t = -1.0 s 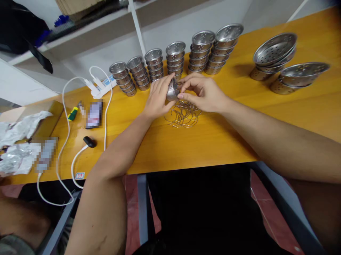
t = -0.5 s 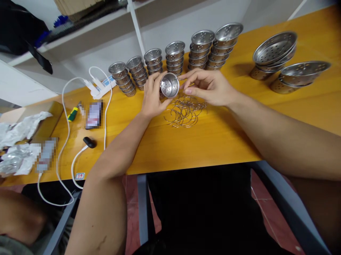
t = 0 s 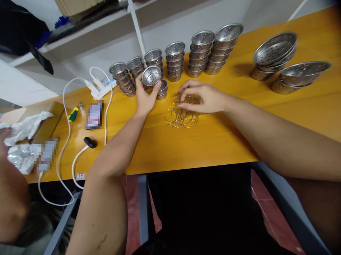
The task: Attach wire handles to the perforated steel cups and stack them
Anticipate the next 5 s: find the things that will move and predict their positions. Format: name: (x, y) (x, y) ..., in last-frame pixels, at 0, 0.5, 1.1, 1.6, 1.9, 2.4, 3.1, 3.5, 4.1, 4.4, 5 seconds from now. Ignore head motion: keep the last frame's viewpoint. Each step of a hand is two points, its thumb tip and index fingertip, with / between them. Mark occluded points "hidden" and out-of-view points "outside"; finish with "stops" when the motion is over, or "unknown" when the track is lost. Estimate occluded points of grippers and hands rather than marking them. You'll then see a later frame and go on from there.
perforated steel cup: (152, 76) (158, 83) stops
perforated steel cup: (275, 49) (275, 49) (275, 49) (269, 48) (288, 20) (190, 88) (173, 92) (175, 94) (175, 94) (175, 93) (177, 94)
perforated steel cup: (277, 62) (277, 62) (273, 49) (270, 40) (268, 35) (178, 92) (168, 100) stops
left hand: (158, 86)/(146, 73) (163, 88)/(154, 79) (164, 92)/(152, 78) (164, 93)/(150, 78) (162, 89)/(145, 70) (187, 111)/(180, 76) (180, 106)/(175, 83) (178, 107)/(176, 85) (176, 106)/(177, 83) (175, 105)/(177, 83) (181, 107)/(178, 83)
right hand: (179, 109)/(182, 105) (178, 111)/(180, 109) (208, 65)/(219, 53) (238, 68)/(278, 32) (247, 35)/(269, 12) (180, 107)/(178, 72) (176, 108)/(174, 102) (180, 104)/(183, 100) (179, 103)/(185, 99) (181, 105)/(186, 99) (186, 108)/(185, 98)

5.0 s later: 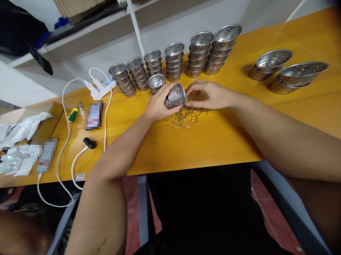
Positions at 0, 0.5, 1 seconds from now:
perforated steel cup: (177, 95) (188, 71) (161, 72)
perforated steel cup: (169, 101) (159, 90) hidden
left hand: (181, 107)/(177, 84) (169, 97)/(156, 70) unknown
right hand: (185, 108)/(184, 99) (186, 87)/(186, 63) (153, 81)/(158, 68)

